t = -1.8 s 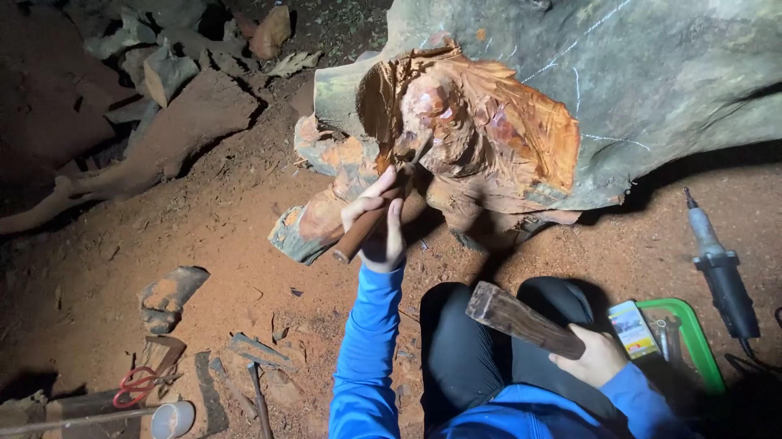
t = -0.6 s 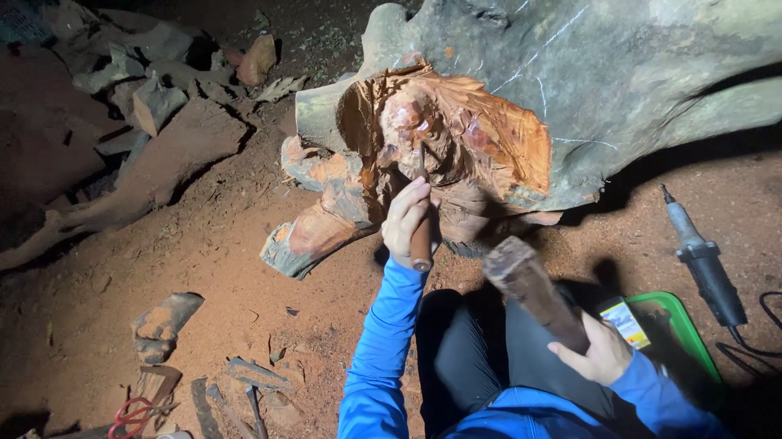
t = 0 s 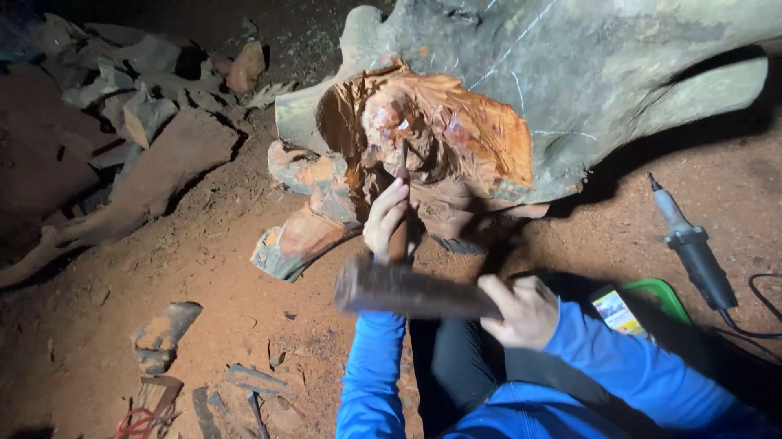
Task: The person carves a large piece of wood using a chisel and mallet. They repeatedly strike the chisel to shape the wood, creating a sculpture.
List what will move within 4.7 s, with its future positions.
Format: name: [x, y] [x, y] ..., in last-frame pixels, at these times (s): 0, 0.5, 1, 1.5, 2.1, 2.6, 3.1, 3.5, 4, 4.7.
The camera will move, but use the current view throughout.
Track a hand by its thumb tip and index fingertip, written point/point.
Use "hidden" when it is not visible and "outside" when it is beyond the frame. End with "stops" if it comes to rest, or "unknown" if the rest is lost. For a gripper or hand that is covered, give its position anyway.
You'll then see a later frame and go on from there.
dark wooden mallet: [418, 293] [395, 298] [493, 325] [493, 325] [480, 322] [435, 282] [425, 295] [416, 292] [394, 292] [632, 289]
narrow chisel with wooden handle: [400, 205] [361, 198] [358, 209] [360, 203] [364, 201] [417, 193] [413, 202] [395, 194] [377, 201] [493, 232]
left hand: [421, 201]/[410, 204] [365, 205]/[354, 202] [363, 217]/[352, 212] [365, 209]/[355, 205] [375, 203]/[366, 195] [422, 195]/[412, 179] [416, 192]/[414, 185] [410, 197]/[402, 191] [385, 209]/[376, 200] [525, 231]/[505, 226]
right hand: [478, 313]/[478, 290] [449, 321]/[455, 294] [530, 370]/[535, 334] [531, 375]/[537, 332] [518, 368]/[525, 324] [480, 330]/[499, 278] [475, 330]/[487, 284] [464, 328]/[476, 284] [440, 322]/[451, 285] [582, 333]/[584, 330]

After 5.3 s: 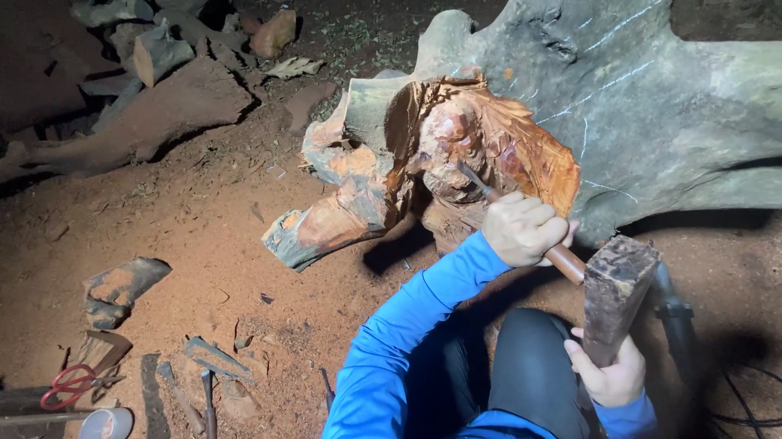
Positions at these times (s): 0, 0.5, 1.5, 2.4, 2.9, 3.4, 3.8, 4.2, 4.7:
dark wooden mallet: [612, 301] [653, 324] [621, 273] [560, 266] [526, 326] [542, 320] [561, 330] [648, 334] [558, 387]
narrow chisel with wooden handle: [523, 224] [514, 213] [512, 212] [468, 198] [444, 301] hidden hidden hidden hidden
wide-blade chisel with wooden handle: hidden hidden hidden hidden hidden [459, 291] [497, 285] [511, 238] [476, 243]
left hand: [580, 224]/[545, 235] [558, 204]/[529, 222] [559, 223]/[539, 224] [495, 184]/[498, 174] [471, 309]/[459, 302] [462, 303]/[461, 284] [521, 295]/[509, 283] [566, 257]/[539, 260] [508, 271]/[493, 269]
right hand: [570, 343]/[580, 330] [577, 342]/[586, 323] [568, 298]/[578, 289] [529, 296]/[533, 312] [527, 358]/[518, 355] [542, 336]/[526, 332] [557, 369]/[539, 352] [618, 378]/[616, 356] [572, 333]/[587, 330]

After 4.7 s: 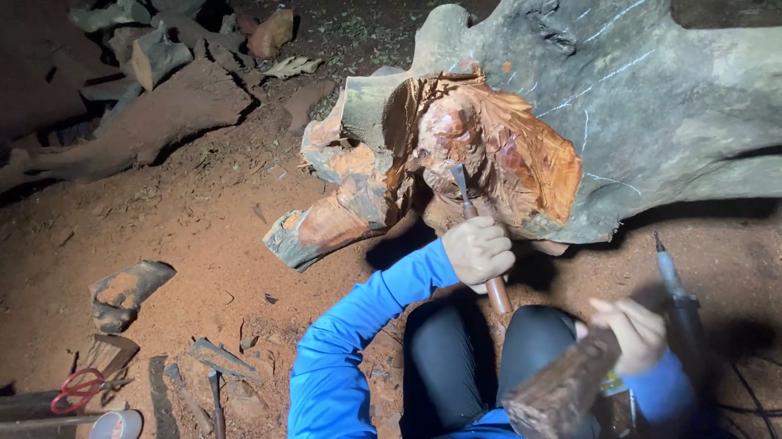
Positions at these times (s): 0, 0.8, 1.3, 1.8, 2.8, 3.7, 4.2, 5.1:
dark wooden mallet: [565, 380] [514, 323] [508, 327] [637, 361] [589, 379] [503, 317] [493, 307] [759, 264]
wide-blade chisel with wooden handle: [479, 238] [465, 239] [473, 256] [507, 242] [487, 227] [457, 235] [415, 228] [538, 146]
left hand: [512, 265]/[496, 263] [483, 266]/[477, 250] [491, 260]/[488, 267] [574, 269]/[526, 261] [529, 237]/[505, 241] [486, 244]/[470, 240] [450, 231]/[437, 224] [545, 128]/[577, 122]
right hand: [577, 325]/[593, 322] [549, 302]/[556, 311] [536, 333]/[541, 309] [565, 363]/[580, 347] [517, 317]/[531, 333] [556, 312]/[561, 311] [544, 300]/[549, 304] [707, 271]/[702, 281]

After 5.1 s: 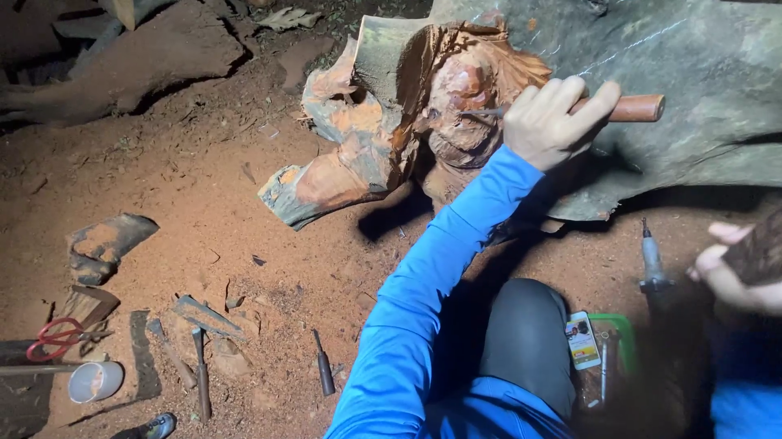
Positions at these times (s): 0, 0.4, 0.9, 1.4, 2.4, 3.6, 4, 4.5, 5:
dark wooden mallet: [758, 250] [750, 110] [753, 109] [700, 135] [490, 177] [535, 273] [566, 301] [581, 293] [515, 306]
wide-blade chisel with wooden handle: [565, 111] [547, 98] [556, 106] [529, 139] hidden [494, 187] [495, 211] [551, 205] [442, 182]
left hand: [575, 92]/[611, 86] [578, 99]/[585, 64] [589, 103]/[594, 77] [554, 151]/[560, 121] [459, 189]/[466, 162] [539, 212]/[511, 219] [541, 232]/[519, 223] [548, 228]/[580, 183] [450, 187]/[441, 188]
right hand: [706, 255]/[699, 264] [720, 136]/[762, 71] [694, 170]/[700, 147] [649, 200]/[684, 179] [615, 118]/[604, 149] [565, 274]/[568, 261] [544, 319]/[571, 285] [566, 339]/[578, 324] [520, 350]/[526, 334]

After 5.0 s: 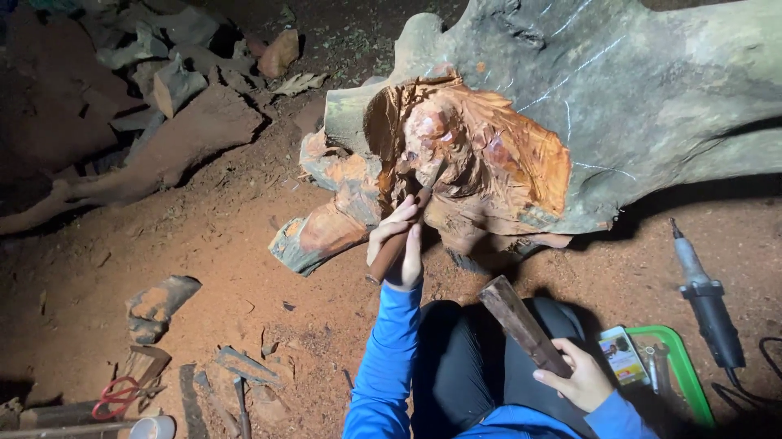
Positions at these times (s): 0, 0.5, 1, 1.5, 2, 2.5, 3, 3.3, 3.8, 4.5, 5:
dark wooden mallet: [525, 328] [512, 334] [453, 308] [625, 354] [645, 365] [575, 352] [541, 297] [528, 300] [548, 279] [720, 215] [757, 188]
wide-blade chisel with wooden handle: [407, 222] [430, 223] [434, 222] [498, 292] [498, 225] [496, 223] [489, 219] [483, 219] [519, 216] [567, 173] [525, 155]
left hand: [415, 225]/[406, 227] [443, 227]/[440, 227] [452, 228]/[445, 225] [545, 298]/[527, 284] [552, 246]/[519, 245] [546, 238]/[513, 243] [535, 231]/[510, 239] [522, 244]/[509, 240] [546, 250]/[539, 226] [613, 153]/[588, 160] [567, 142]/[541, 152]
right hand: [536, 374]/[542, 356] [535, 367]/[547, 330] [493, 318]/[506, 309] [561, 357]/[573, 343] [582, 364]/[594, 357] [547, 300]/[564, 304] [553, 301]/[570, 294] [557, 286]/[570, 294] [572, 297]/[578, 297] [673, 276]/[681, 256] [698, 259]/[714, 245]

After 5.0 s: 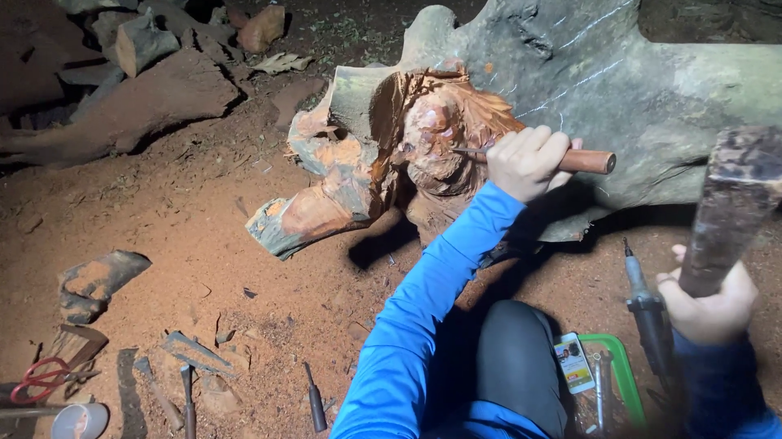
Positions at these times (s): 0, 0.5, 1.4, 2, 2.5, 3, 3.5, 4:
dark wooden mallet: [723, 213] [726, 259] [668, 258] [504, 334] [539, 323] [530, 321] [566, 310] [626, 210]
wide-blade chisel with wooden handle: [535, 157] [520, 161] [533, 209] [411, 218] [517, 210] [510, 203] [507, 198] [515, 179]
left hand: [580, 148]/[550, 156] [558, 164]/[532, 163] [531, 223]/[562, 198] [422, 225]/[411, 223] [573, 214]/[541, 221] [548, 218]/[533, 213] [542, 207]/[528, 203] [545, 196]/[537, 180]
right hand: [666, 273]/[681, 262] [710, 236]/[695, 220] [610, 298]/[620, 289] [513, 383]/[525, 373] [534, 374]/[536, 368] [528, 373]/[531, 371] [549, 357]/[557, 343] [591, 275]/[598, 260]

